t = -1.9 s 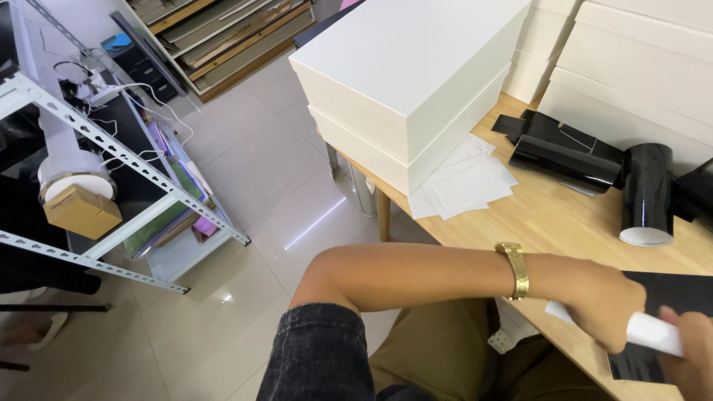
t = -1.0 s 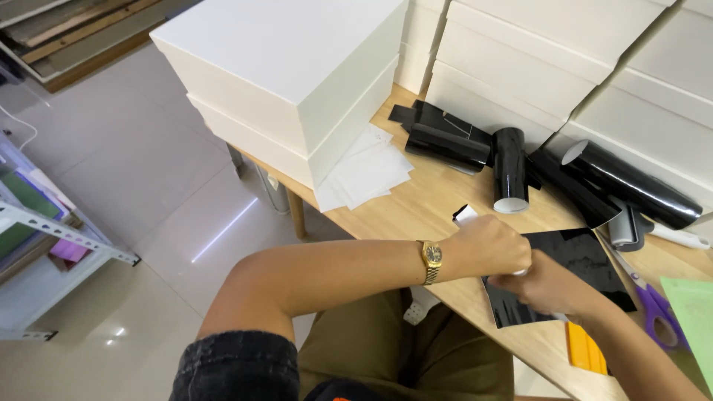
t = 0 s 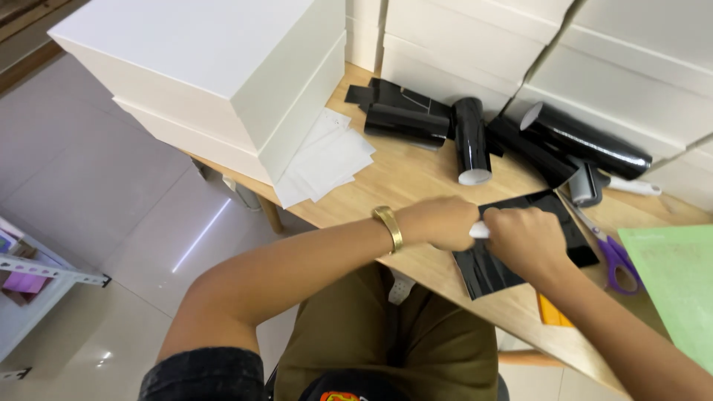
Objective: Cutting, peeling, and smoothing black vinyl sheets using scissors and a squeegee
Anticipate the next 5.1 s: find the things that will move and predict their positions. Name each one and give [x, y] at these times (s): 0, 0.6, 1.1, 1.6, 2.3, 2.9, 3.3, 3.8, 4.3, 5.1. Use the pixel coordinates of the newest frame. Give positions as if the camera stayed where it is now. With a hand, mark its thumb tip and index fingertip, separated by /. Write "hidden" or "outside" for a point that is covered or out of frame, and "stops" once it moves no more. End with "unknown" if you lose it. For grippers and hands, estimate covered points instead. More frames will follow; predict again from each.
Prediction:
large black vinyl sheet with white backing: [479, 229] [473, 244] [473, 262] [454, 236] [464, 248] [423, 257] [420, 231] [424, 240] [427, 239] [431, 238]
left hand: [473, 246]/[470, 243] [459, 242]/[452, 241] [480, 290]/[460, 286] [478, 260]/[467, 254] [415, 260]/[395, 281] [369, 234]/[367, 198] [458, 323]/[468, 274] [455, 323]/[458, 318] [457, 326]/[457, 318] [459, 324]/[451, 323]
right hand: [494, 231]/[500, 239] [482, 240]/[489, 240] [475, 229]/[495, 248] [498, 235]/[523, 199] [487, 275]/[519, 247] [488, 281]/[481, 278] [483, 323]/[473, 327] [456, 341]/[444, 335] [452, 340]/[441, 337] [449, 332]/[440, 333]

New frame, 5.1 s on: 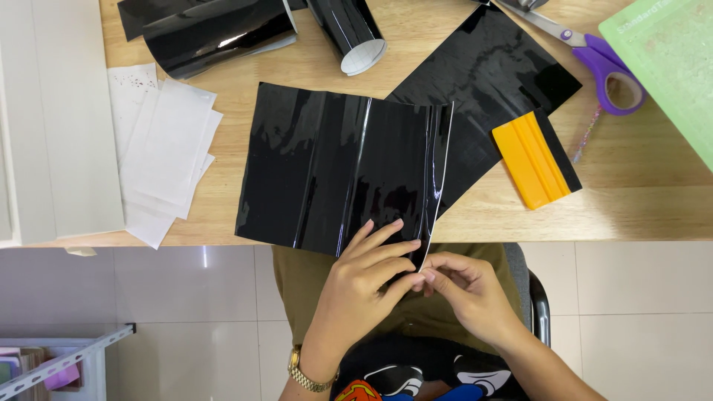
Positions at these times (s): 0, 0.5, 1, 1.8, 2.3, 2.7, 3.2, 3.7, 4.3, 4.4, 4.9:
large black vinyl sheet with white backing: [348, 175] [344, 173] [340, 185] [326, 179] [330, 180] [313, 184] [311, 182] [323, 194] [341, 181] [344, 180] [369, 186]
left hand: [423, 276]/[415, 275] [378, 245]/[377, 252] [268, 172]/[280, 172] [195, 185]/[203, 142] [229, 198]/[248, 167] [194, 254]/[188, 230] [193, 258]/[209, 211] [345, 258]/[344, 188] [364, 211]/[360, 174] [327, 200]/[335, 167] [315, 220]/[313, 191]
right hand: [422, 274]/[413, 278] [427, 266]/[419, 274] [428, 263]/[423, 277] [442, 265]/[462, 288] [360, 170]/[347, 148] [353, 176]/[346, 140] [353, 174]/[347, 138] [451, 114]/[417, 113] [410, 125]/[419, 115] [418, 127]/[426, 119] [507, 166]/[558, 131]

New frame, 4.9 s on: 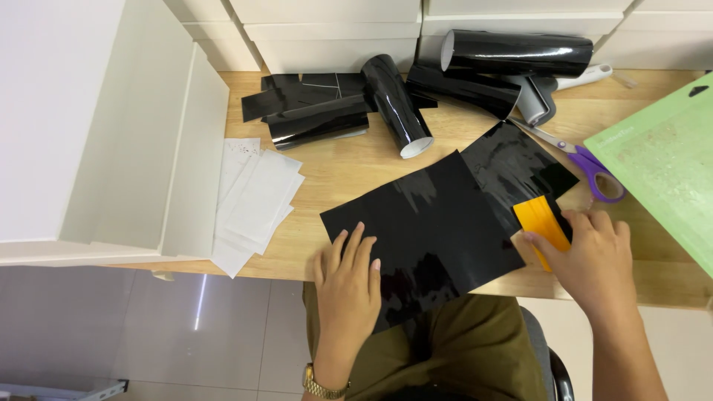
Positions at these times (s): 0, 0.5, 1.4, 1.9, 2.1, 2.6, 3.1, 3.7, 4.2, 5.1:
large black vinyl sheet with white backing: [421, 239] [438, 228] [440, 221] [454, 227] [447, 230] [460, 229] [454, 235] [459, 236] [459, 234] [324, 215]
orange squeegee: [543, 228] [570, 229] [540, 178] [437, 235] [514, 162] [411, 243] [490, 135] [456, 143] [439, 235] [578, 181]
left hand: [375, 263]/[374, 240] [412, 276]/[396, 243] [418, 279]/[400, 242] [436, 289]/[395, 242] [437, 293]/[395, 244] [446, 293]/[387, 252] [444, 297]/[396, 256] [433, 307]/[402, 260] [409, 283]/[399, 259] [306, 299]/[298, 279]
right hand: [528, 236]/[567, 212] [562, 247]/[586, 214] [535, 184]/[561, 153] [428, 244]/[443, 209] [497, 171]/[526, 142] [408, 248]/[410, 213] [482, 146]/[500, 110] [438, 156]/[462, 125] [430, 236]/[443, 202] [518, 181]/[520, 151]

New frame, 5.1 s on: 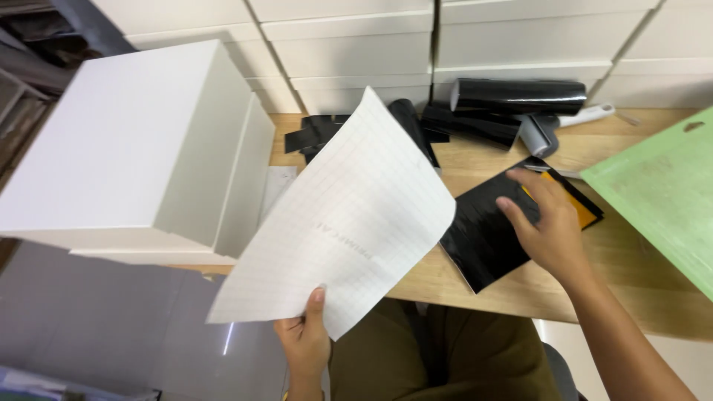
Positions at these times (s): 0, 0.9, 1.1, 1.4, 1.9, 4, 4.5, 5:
large black vinyl sheet with white backing: [340, 223] [412, 268] [493, 265] [484, 264] [483, 232] [482, 247] [484, 244] [487, 240]
orange squeegee: [566, 200] [542, 190] [562, 194] [564, 200] [555, 196] [611, 219] stops
left hand: [320, 292]/[315, 276] [339, 298]/[349, 291] [382, 277]/[423, 275] [402, 279]/[448, 265] [471, 276]/[469, 224] [443, 281]/[426, 231] unknown
right hand: [510, 199]/[511, 174] [521, 196]/[503, 187] [572, 220]/[565, 186] [561, 224]/[574, 189] [550, 226]/[569, 190] [528, 364]/[523, 350] unknown

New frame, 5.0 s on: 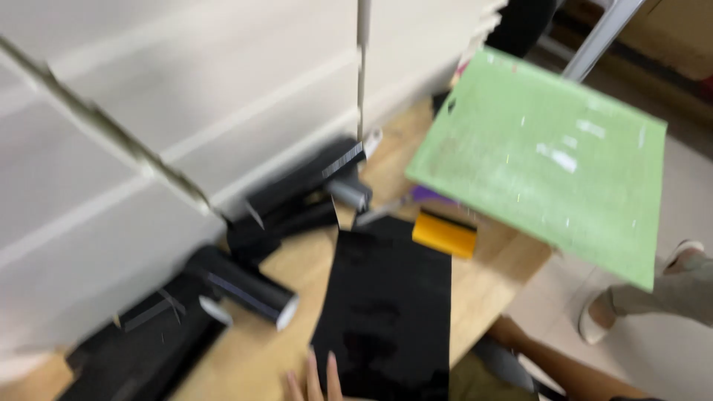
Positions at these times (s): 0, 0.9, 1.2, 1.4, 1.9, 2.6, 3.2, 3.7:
large black vinyl sheet with white backing: [384, 317] [352, 337] [354, 340] [363, 341] [364, 334] [364, 345] outside [344, 356]
smaller black vinyl sheet: [384, 226] [384, 226] [384, 226] [384, 226] [384, 226] [384, 226] [376, 388] hidden
orange squeegee: [444, 233] [438, 250] [380, 287] [336, 242] [322, 268] [430, 245] [443, 253] [443, 253]
left hand: [339, 387]/[332, 355] [437, 383]/[405, 334] [431, 364]/[427, 338] [438, 359]/[432, 337] [431, 384]/[434, 366] outside/[387, 386] outside outside
right hand: [476, 324]/[480, 319] [448, 257]/[434, 225] [383, 296]/[368, 271] [338, 247]/[331, 227] [328, 275]/[319, 243] [428, 250]/[426, 211] outside unknown

